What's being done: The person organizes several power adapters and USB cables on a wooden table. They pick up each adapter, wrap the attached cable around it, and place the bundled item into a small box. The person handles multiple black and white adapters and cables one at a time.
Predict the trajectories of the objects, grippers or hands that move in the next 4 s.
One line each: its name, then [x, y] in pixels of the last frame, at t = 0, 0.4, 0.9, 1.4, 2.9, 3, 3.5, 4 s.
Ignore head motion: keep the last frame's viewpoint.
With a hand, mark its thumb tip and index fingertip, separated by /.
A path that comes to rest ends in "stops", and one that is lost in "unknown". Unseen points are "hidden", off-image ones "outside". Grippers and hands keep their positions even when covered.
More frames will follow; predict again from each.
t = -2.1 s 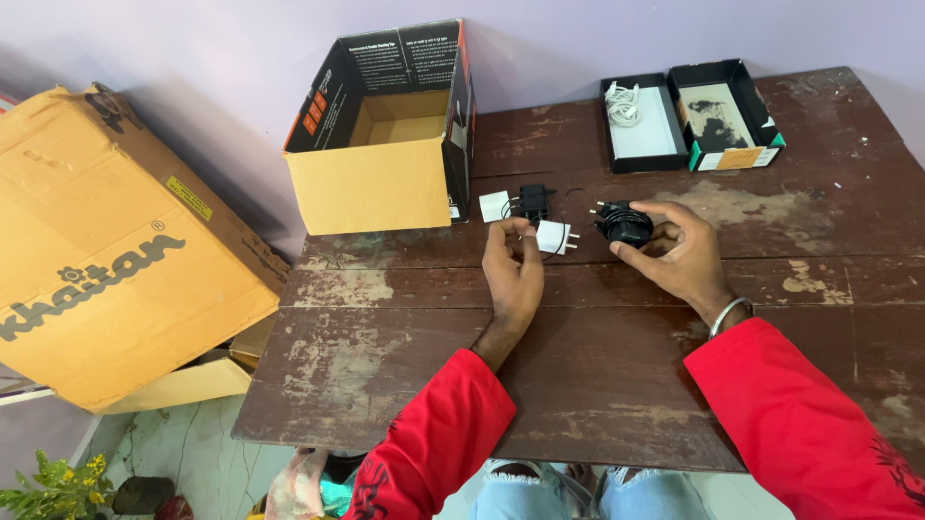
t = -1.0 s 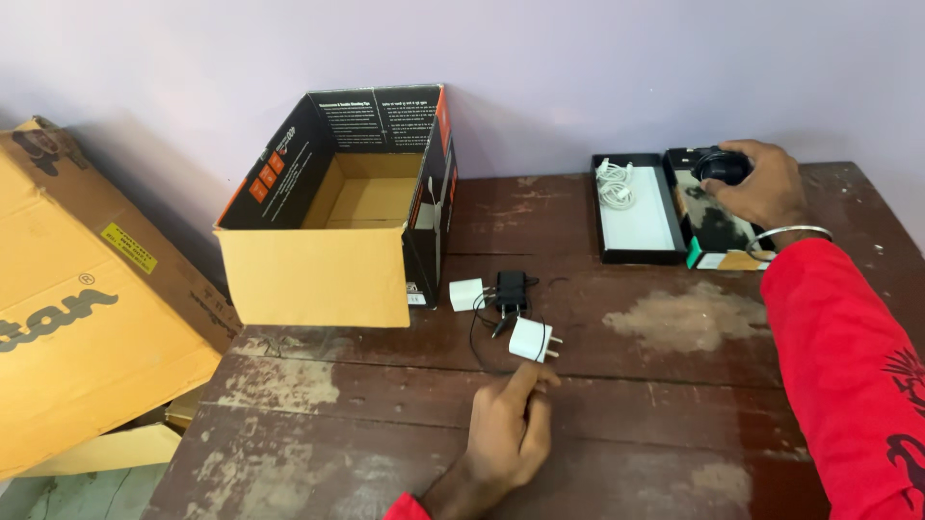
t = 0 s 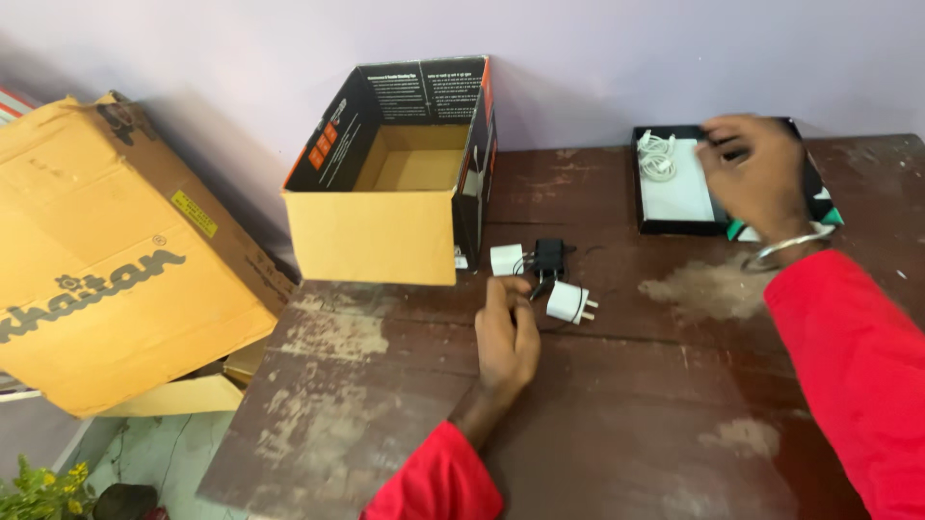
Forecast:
black two-pin charger with cable: [548, 257] [548, 257] [548, 257] [548, 257] [555, 299] [558, 300] [565, 302] [571, 303]
white USB adapter: [568, 302] [554, 297] [584, 342] [591, 358] stops
left hand: [519, 300]/[524, 288] [492, 277]/[493, 265] [491, 300]/[494, 291] [540, 324]/[511, 286] [549, 317]/[559, 301] [536, 310]/[544, 297] [558, 341]/[558, 307] [551, 337]/[549, 309]
right hand: [702, 150]/[710, 132] [550, 307]/[558, 259] [594, 354]/[595, 290] [585, 375]/[595, 330] [607, 355]/[611, 318] [625, 340]/[628, 306] [647, 319]/[635, 304] [663, 312]/[647, 305]

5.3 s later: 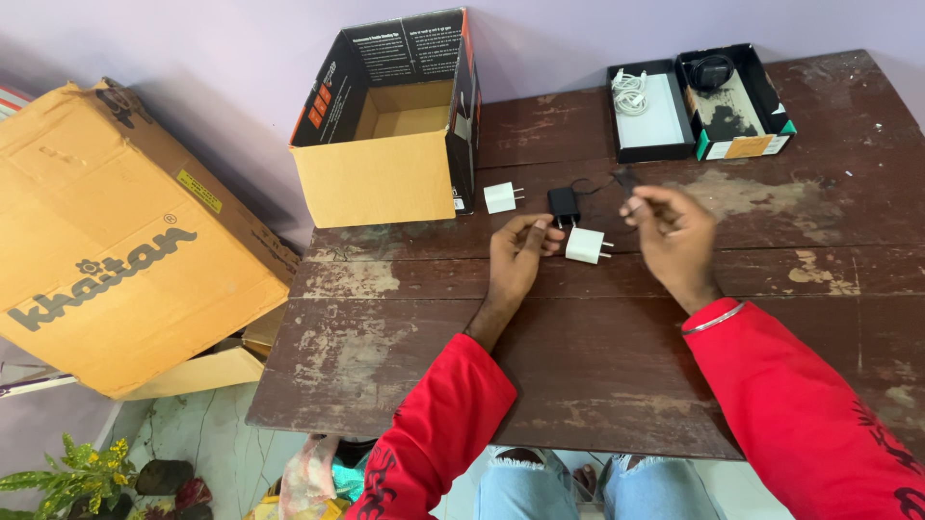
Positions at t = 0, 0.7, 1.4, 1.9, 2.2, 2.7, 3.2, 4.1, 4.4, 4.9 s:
black two-pin charger with cable: [564, 204] [569, 201] [563, 204] [569, 204] [569, 204] [569, 204] [574, 208] [571, 231] stops
white USB adapter: [584, 246] [584, 246] [584, 246] [581, 249] [570, 243] [511, 224] stops
left hand: [541, 223]/[552, 216] [554, 257]/[570, 215] [545, 244]/[547, 214] [583, 271]/[586, 237] [566, 258]/[569, 232] [520, 243]/[518, 214] [557, 248]/[565, 234] [563, 238]/[551, 199] [570, 240]/[570, 216] [556, 229]/[554, 197]
right hand: [635, 203]/[634, 188] [635, 205]/[636, 193] [623, 221]/[610, 211] [594, 236]/[590, 222] [610, 235]/[598, 224] [639, 227]/[627, 215] [575, 232]/[590, 197] [585, 237]/[587, 208] [594, 227]/[590, 209] [661, 189]/[672, 175]

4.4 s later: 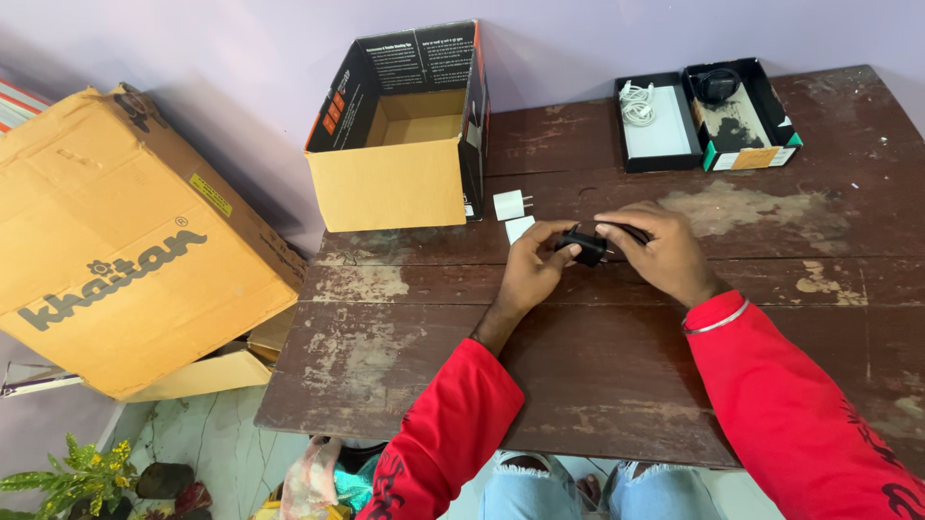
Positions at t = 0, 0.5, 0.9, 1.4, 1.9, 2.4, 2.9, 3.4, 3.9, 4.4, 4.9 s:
black two-pin charger with cable: [582, 247] [578, 242] [575, 241] [590, 246] [569, 225] [559, 216] [549, 213] [586, 238] [589, 244] [593, 244] [575, 220]
left hand: [578, 248]/[578, 224] [565, 236]/[563, 204] [572, 244]/[573, 212] [575, 245]/[578, 220] [559, 230]/[549, 204] [548, 223]/[534, 200] [542, 223]/[529, 202] [587, 247]/[584, 217] [592, 253]/[585, 221] [583, 252]/[581, 228] [566, 231]/[561, 209]
right hand: [603, 234]/[599, 217] [668, 199]/[679, 185] [585, 258]/[584, 220] [614, 235]/[603, 226] [593, 252]/[584, 255] [589, 259]/[582, 259] [576, 272]/[577, 265] [603, 240]/[598, 221] [606, 235]/[601, 219] [617, 230]/[604, 223] [591, 237]/[585, 238]

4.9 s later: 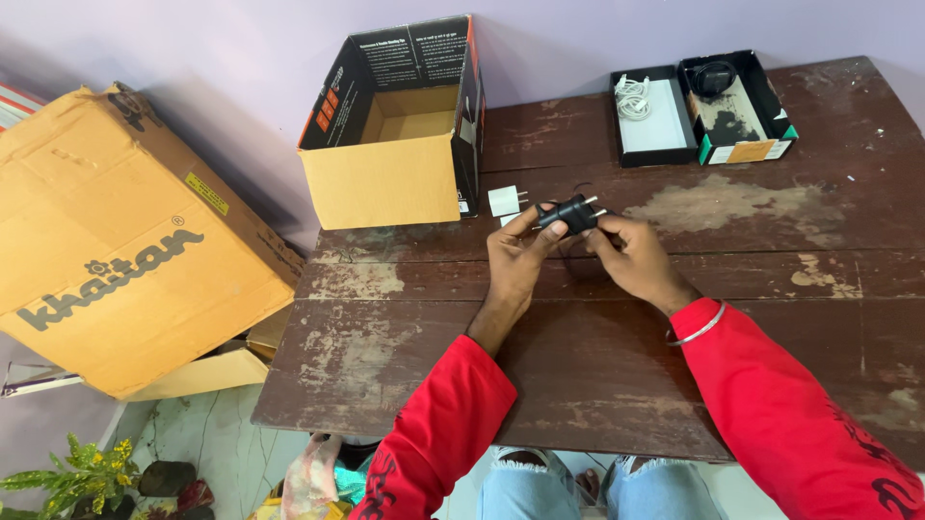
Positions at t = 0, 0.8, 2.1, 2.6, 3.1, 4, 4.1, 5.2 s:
black two-pin charger with cable: [569, 217] [533, 206] [543, 207] [540, 215] [601, 253] [594, 250] [588, 244] [584, 230]
left hand: [560, 228]/[555, 207] [533, 213]/[518, 199] [542, 216]/[529, 199] [544, 218]/[533, 197] [596, 264]/[596, 240] [586, 257]/[585, 240] [581, 250]/[578, 232] [573, 241]/[568, 224]
right hand: [585, 234]/[579, 235] [566, 262]/[566, 259] [573, 244]/[565, 235] [581, 249]/[585, 243] [616, 218]/[613, 206] [611, 241]/[604, 222] [613, 248]/[602, 214] [575, 253]/[570, 228]

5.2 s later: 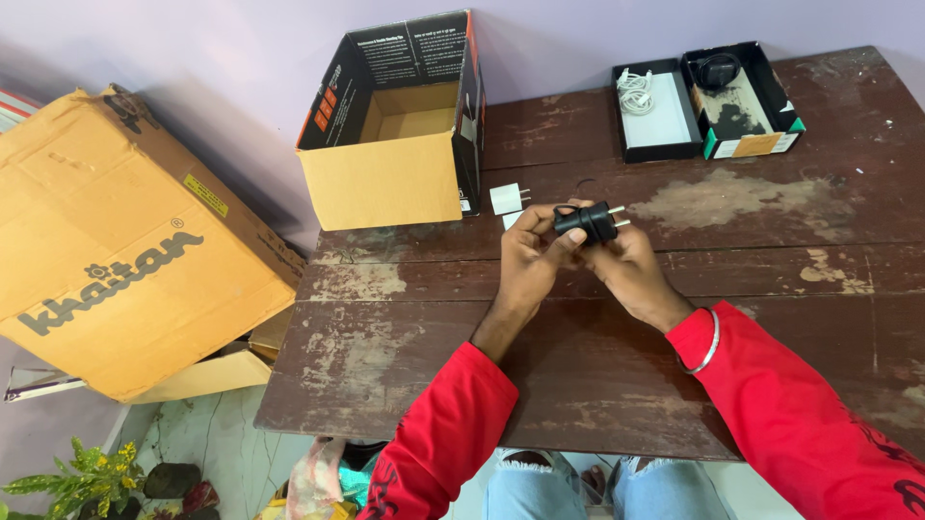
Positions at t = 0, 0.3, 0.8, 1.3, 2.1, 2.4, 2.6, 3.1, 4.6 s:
black two-pin charger with cable: [588, 222] [569, 204] [567, 200] [570, 200] [577, 209] [599, 233] [615, 241] [622, 248] [552, 189]
left hand: [577, 234]/[572, 217] [559, 215]/[551, 200] [565, 218]/[547, 197] [565, 224]/[549, 196] [572, 230]/[563, 204] [588, 251]/[589, 219] [596, 254]/[599, 224] [600, 259]/[603, 229] [547, 210]/[530, 189]
right hand: [580, 246]/[574, 221] [577, 237]/[565, 239] [571, 254]/[565, 245] [582, 249]/[578, 246] [598, 231]/[594, 216] [607, 224]/[614, 209] [617, 227]/[612, 213] [631, 227]/[619, 222] [589, 246]/[579, 243]

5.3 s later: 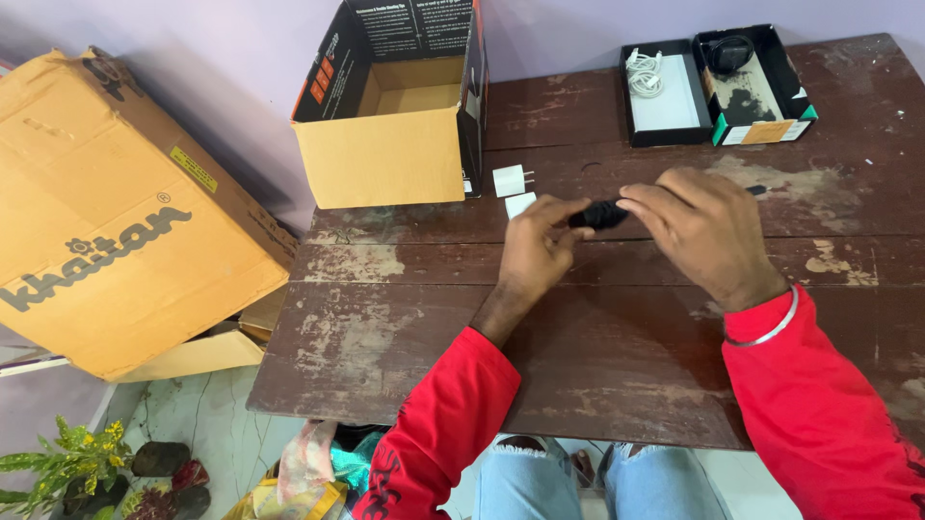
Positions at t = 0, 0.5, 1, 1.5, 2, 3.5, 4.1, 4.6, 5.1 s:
black two-pin charger with cable: [600, 215] [631, 231] [551, 172] [513, 160] [633, 263] [620, 236] [601, 221] [590, 216] [577, 221]
left hand: [582, 229]/[592, 194] [605, 248]/[606, 209] [540, 196]/[525, 169] [504, 185]/[487, 160] [603, 272]/[614, 239] [590, 245]/[598, 209] [578, 224]/[583, 198] [591, 229]/[597, 191] [555, 203]/[579, 194]
right hand: [624, 209]/[630, 193] [648, 214]/[626, 195] [587, 241]/[581, 238] [601, 237]/[598, 229] [668, 180]/[663, 176] [632, 212]/[620, 202] [620, 207]/[614, 198] [612, 215]/[613, 202] [598, 228]/[591, 210]

